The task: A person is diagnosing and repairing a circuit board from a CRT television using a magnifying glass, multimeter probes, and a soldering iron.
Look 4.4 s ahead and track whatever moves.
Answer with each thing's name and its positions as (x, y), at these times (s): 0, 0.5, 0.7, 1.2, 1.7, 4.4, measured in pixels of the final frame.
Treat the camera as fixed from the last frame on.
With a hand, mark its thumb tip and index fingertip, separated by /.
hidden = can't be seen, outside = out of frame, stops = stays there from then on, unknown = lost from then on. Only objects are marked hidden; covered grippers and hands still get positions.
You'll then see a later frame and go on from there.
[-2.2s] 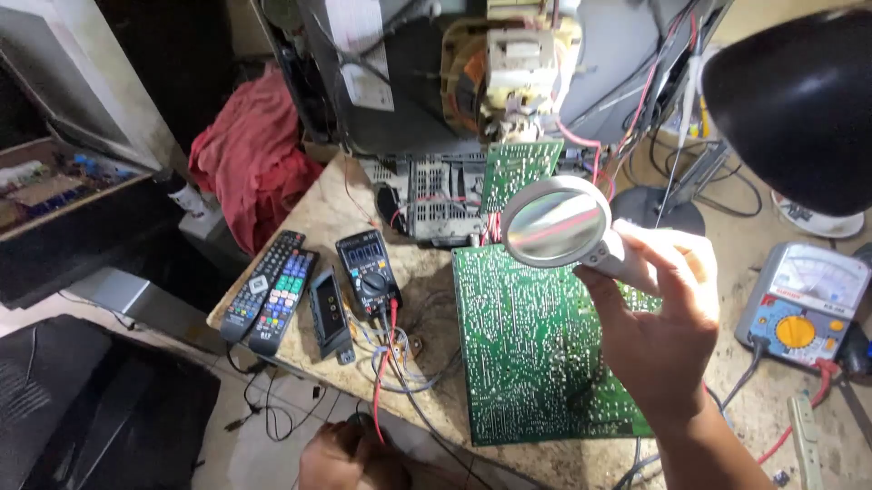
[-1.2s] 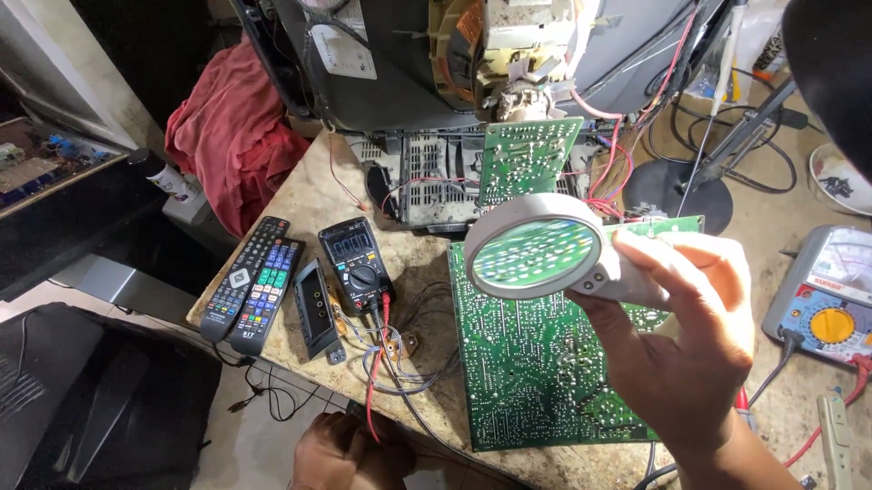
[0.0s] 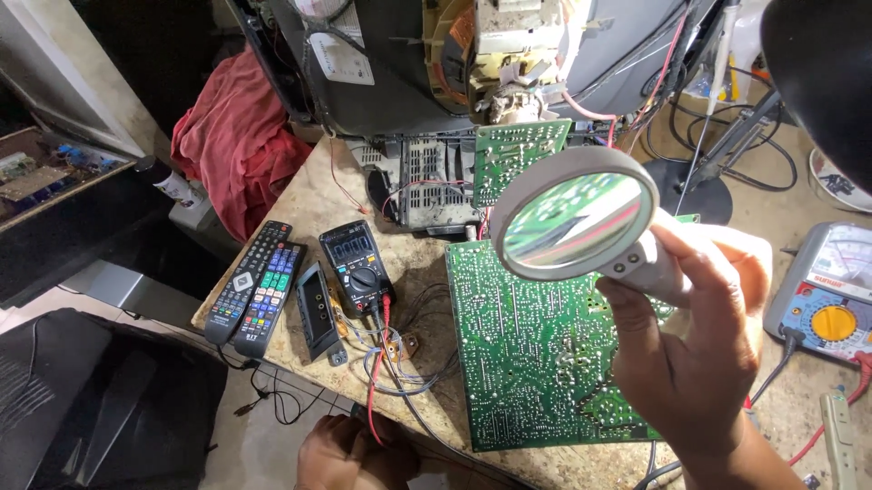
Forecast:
white magnifying glass: (597, 231) (584, 241) (581, 242) (586, 243) (560, 252) (657, 318)
left hand: (362, 437)/(363, 431) (361, 437)/(359, 431) (364, 436)/(362, 433) (361, 439)/(361, 433) (361, 439)/(362, 432) (382, 467)/(366, 447)
right hand: (612, 282)/(662, 238) (606, 291)/(657, 247) (601, 290)/(647, 247) (604, 288)/(651, 247) (590, 293)/(629, 247) (683, 352)/(707, 313)

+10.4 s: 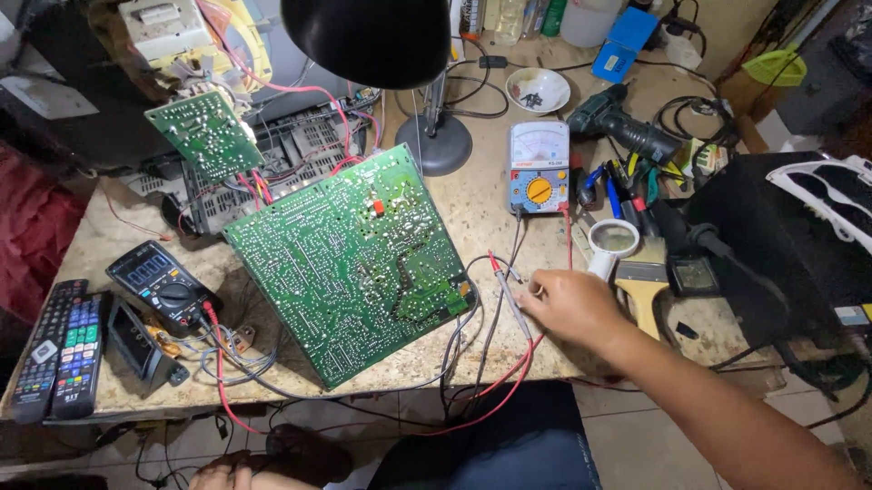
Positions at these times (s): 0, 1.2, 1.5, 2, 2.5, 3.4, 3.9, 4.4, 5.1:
bright red and light gray test probe: (507, 290) outside outside (388, 471) (454, 435) (463, 432) (486, 421) (511, 353) (509, 306)
gray test probe with red tip and lead: hidden (623, 309) (623, 309) (623, 309) (633, 328) (732, 339) (817, 240) (605, 325) hidden
gray test probe with black tip and lead: hidden (666, 319) (666, 319) (666, 319) (666, 319) (710, 345) (768, 276) (571, 312) hidden
left hand: (245, 466)/(247, 458) outside outside (409, 477)/(422, 488) (489, 454)/(478, 464) (490, 445)/(480, 453) (502, 430)/(480, 450) (512, 368)/(517, 375) (512, 336)/(510, 322)
right hand: (516, 295)/(538, 302) (488, 434)/(485, 386) (451, 445)/(450, 407) outside/(449, 462) (644, 380)/(665, 402) (774, 393)/(745, 396) (859, 334)/(837, 350) (617, 354)/(594, 357) unknown

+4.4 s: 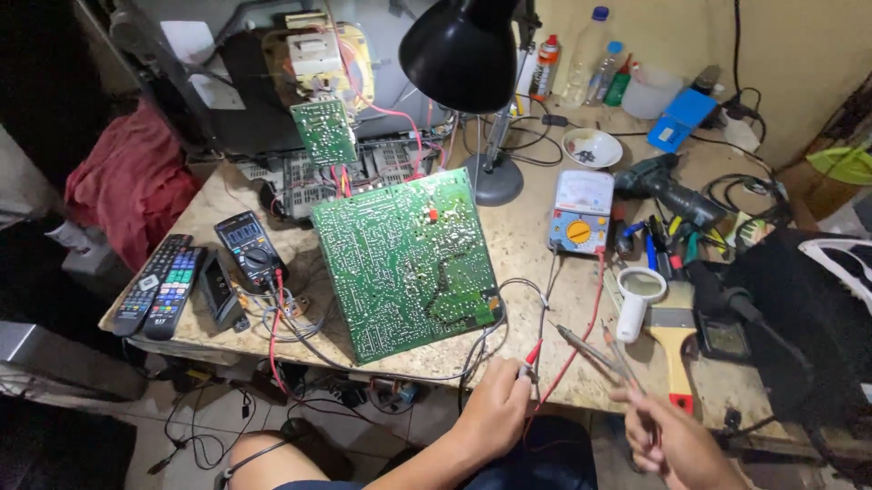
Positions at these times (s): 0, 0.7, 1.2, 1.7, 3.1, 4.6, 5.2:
bright red and light gray test probe: (526, 367) (533, 331) stops
gray test probe with red tip and lead: (624, 367) hidden hidden (529, 409) (376, 305) (450, 344) (446, 342)
gray test probe with black tip and lead: (593, 354) hidden hidden (513, 417) (535, 247) (520, 226) (527, 241)
left hand: (525, 378)/(529, 388) (530, 357)/(530, 343) (572, 372)/(581, 342) (527, 379)/(519, 359) (404, 274)/(401, 270) (454, 329)/(454, 335) (454, 333)/(449, 337)

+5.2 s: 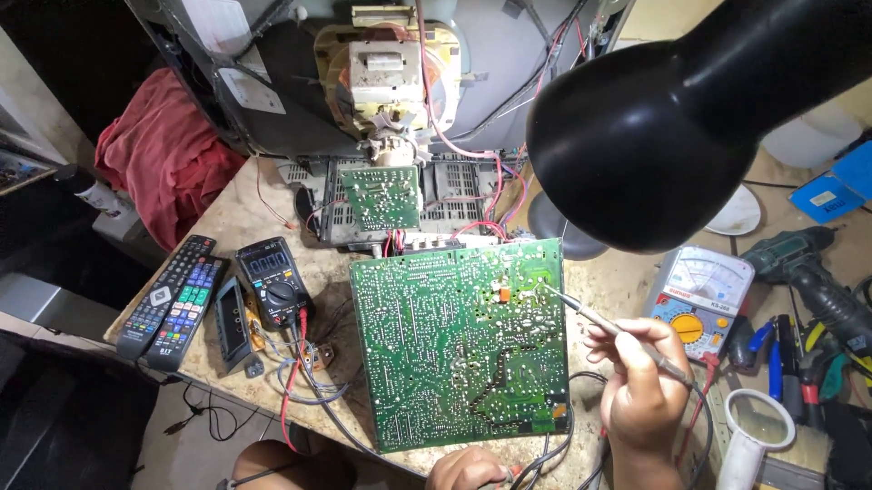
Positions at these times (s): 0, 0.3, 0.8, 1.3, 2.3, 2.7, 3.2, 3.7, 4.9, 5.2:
gray test probe with red tip and lead: (499, 480) (519, 473) (556, 460) (599, 445) (557, 434) (622, 403) (610, 385) (610, 363) (579, 346) (577, 344)
gray test probe with black tip and lead: (620, 335) (533, 397) (493, 426) (437, 434) (495, 431) (511, 444) (534, 458) stops
left hand: (513, 484)/(502, 471) (504, 477)/(498, 479) (498, 475)/(490, 463) (449, 454)/(442, 431) (507, 441)/(502, 419) (512, 478)/(504, 452) (531, 469)/(530, 455) (533, 478)/(530, 462) (531, 476)/(532, 474) (533, 476)/(533, 475)
right hand: (626, 341)/(619, 329) (538, 425)/(539, 399) (500, 477)/(485, 443) (570, 408)/(572, 367) (533, 430)/(525, 387) (596, 374)/(611, 352) (589, 358)/(592, 329) (584, 346)/(603, 332) (568, 350)/(578, 331) (566, 346)/(575, 328)

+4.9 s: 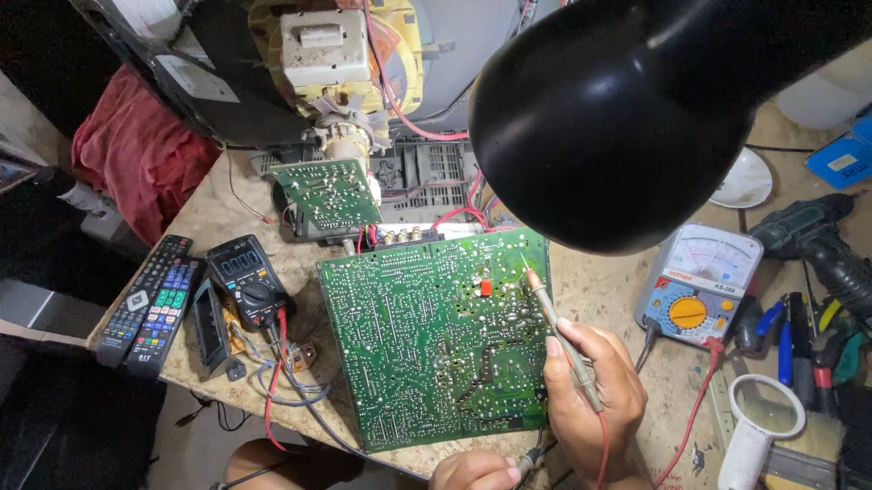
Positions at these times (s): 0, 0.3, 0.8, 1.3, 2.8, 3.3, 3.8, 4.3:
gray test probe with red tip and lead: (565, 342) (563, 339) (559, 340) (557, 342) (550, 347) stops
right hand: (554, 347)/(564, 325) (551, 342)/(561, 322) (546, 345)/(554, 323) (543, 346)/(551, 324) (537, 351)/(544, 327) stops

